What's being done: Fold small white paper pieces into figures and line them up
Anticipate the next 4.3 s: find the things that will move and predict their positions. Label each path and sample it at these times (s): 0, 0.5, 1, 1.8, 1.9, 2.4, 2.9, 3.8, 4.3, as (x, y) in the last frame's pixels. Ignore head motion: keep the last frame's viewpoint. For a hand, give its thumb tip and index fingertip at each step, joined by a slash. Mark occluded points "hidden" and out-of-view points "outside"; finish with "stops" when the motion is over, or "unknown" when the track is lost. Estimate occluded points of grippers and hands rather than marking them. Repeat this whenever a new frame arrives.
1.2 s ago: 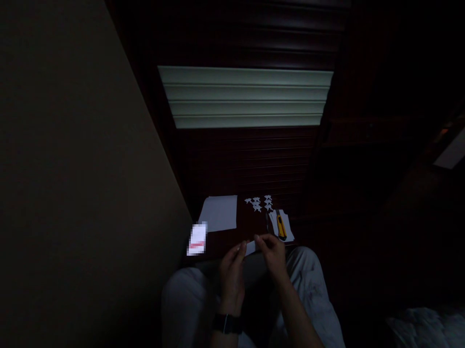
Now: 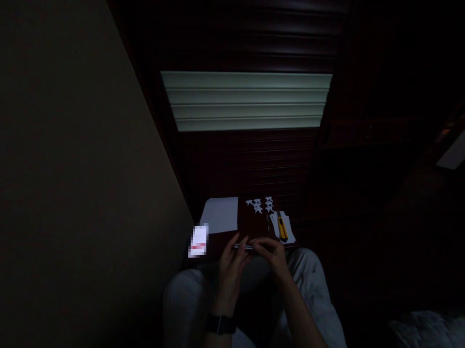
white folded paper: (245, 246) (251, 249) (248, 251) (247, 252) (246, 256) (253, 243) (253, 248) (252, 268) (261, 276)
left hand: (244, 246)/(240, 234) (248, 252)/(242, 235) (241, 249)/(241, 239) (242, 254)/(236, 245) (242, 253)/(235, 245) (245, 254)/(239, 240) (248, 257)/(246, 250) (244, 253)/(241, 245) (244, 260)/(247, 255)
right hand: (257, 246)/(254, 245) (262, 241)/(259, 238) (258, 246)/(255, 241) (255, 246)/(256, 257) (254, 246)/(255, 257) (270, 235)/(269, 244) (267, 235)/(266, 244) (254, 254)/(251, 252) (261, 261)/(256, 257)

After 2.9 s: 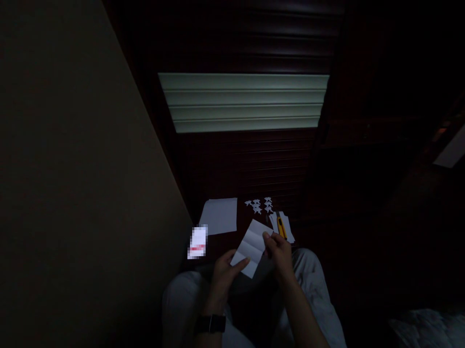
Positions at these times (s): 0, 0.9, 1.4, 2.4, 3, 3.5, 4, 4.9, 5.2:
white folded paper: (252, 248) (251, 269) (260, 277) (260, 271) (261, 276) (264, 277) (265, 277) (255, 282) (253, 281)
left hand: (247, 257)/(246, 251) (243, 254)/(240, 246) (243, 261)/(247, 256) (240, 257)/(246, 256) (247, 265)/(250, 265) (248, 266)/(252, 259) (238, 256)/(243, 251) (245, 252)/(247, 252) (249, 255)/(247, 250)
right hand: (266, 236)/(265, 245) (253, 255)/(251, 253) (260, 262)/(255, 258) (264, 256)/(259, 251) (263, 267)/(257, 259) (265, 266)/(257, 255) (267, 261)/(262, 260) (257, 264)/(261, 269) (256, 265)/(262, 271)

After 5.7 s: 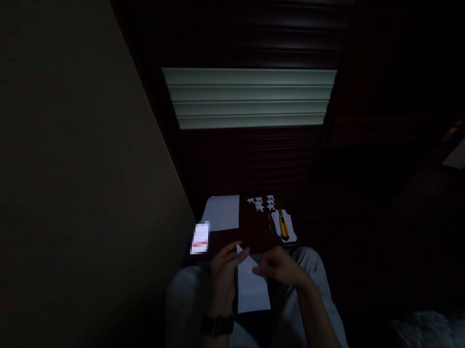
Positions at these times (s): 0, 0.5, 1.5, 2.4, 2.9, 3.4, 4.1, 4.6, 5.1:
white folded paper: (251, 284) (254, 272) (252, 254) (253, 276) (250, 285) (252, 268) (257, 268) (260, 263) (258, 261)
left hand: (246, 251)/(240, 242) (247, 250)/(248, 252) (247, 250)/(246, 244) (250, 263)/(250, 261) (248, 266)/(250, 261) (245, 258)/(247, 252) (243, 248)/(243, 246) (244, 250)/(243, 243) (251, 259)/(254, 257)
right hand: (256, 271)/(266, 276) (259, 261)/(267, 265) (261, 242)/(256, 235) (270, 259)/(268, 265) (273, 262)/(267, 262) (272, 254)/(266, 241) (258, 258)/(255, 254) (264, 249)/(262, 250) (265, 250)/(263, 243)

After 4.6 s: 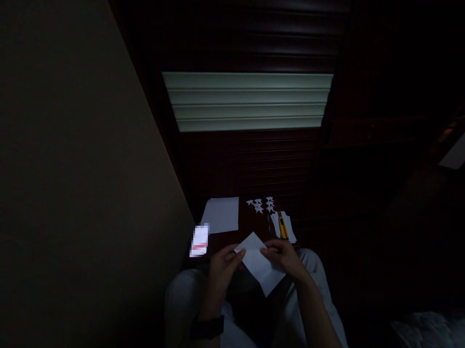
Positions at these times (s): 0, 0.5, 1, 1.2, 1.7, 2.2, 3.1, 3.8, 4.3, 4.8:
white folded paper: (260, 264) (258, 262) (253, 275) (253, 283) (250, 287) (239, 234) (252, 245) (257, 238) stops
left hand: (244, 251)/(242, 244) (251, 261)/(254, 258) (252, 264)/(256, 260) (251, 267)/(255, 259) (245, 262)/(249, 256) (248, 247)/(252, 244) (249, 250)/(250, 247) (251, 249)/(250, 240) stops
right hand: (264, 250)/(262, 251) (265, 251)/(263, 244) (265, 260)/(263, 257) (270, 266)/(264, 264) (275, 262)/(271, 264) (260, 247)/(253, 243) (258, 247)/(257, 243) (261, 241)/(260, 238) (261, 242)/(261, 245) (261, 241)/(261, 246)

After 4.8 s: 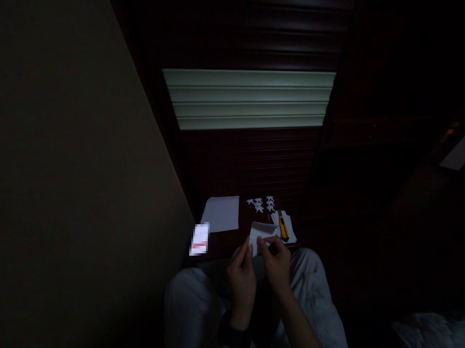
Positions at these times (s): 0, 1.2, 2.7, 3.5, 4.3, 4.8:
white folded paper: (259, 238) (259, 238) (257, 243) (256, 246) (250, 240) (249, 239)
right hand: (262, 240)/(262, 245) (262, 240)/(260, 243) (266, 239)/(270, 234) (265, 239)/(265, 237) (250, 254)/(256, 264) (248, 259)/(252, 267)

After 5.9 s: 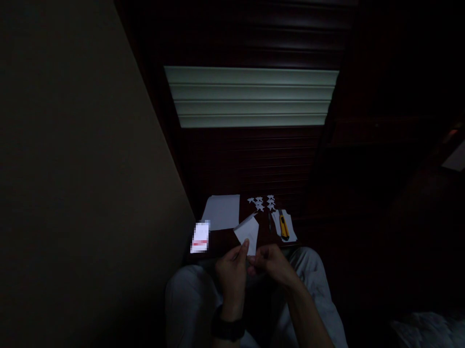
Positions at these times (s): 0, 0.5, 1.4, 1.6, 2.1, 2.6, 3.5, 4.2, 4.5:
white folded paper: (248, 237) (247, 235) (244, 233) (243, 233) (255, 236) (262, 244) (258, 241) (258, 246) (248, 231)
right hand: (250, 257)/(254, 268) (252, 256)/(255, 267) (251, 261)/(256, 264) (252, 263)/(256, 265) (260, 245)/(263, 250) (268, 241)/(274, 249) (264, 240)/(268, 250) (265, 238)/(268, 247) (257, 234)/(257, 240)

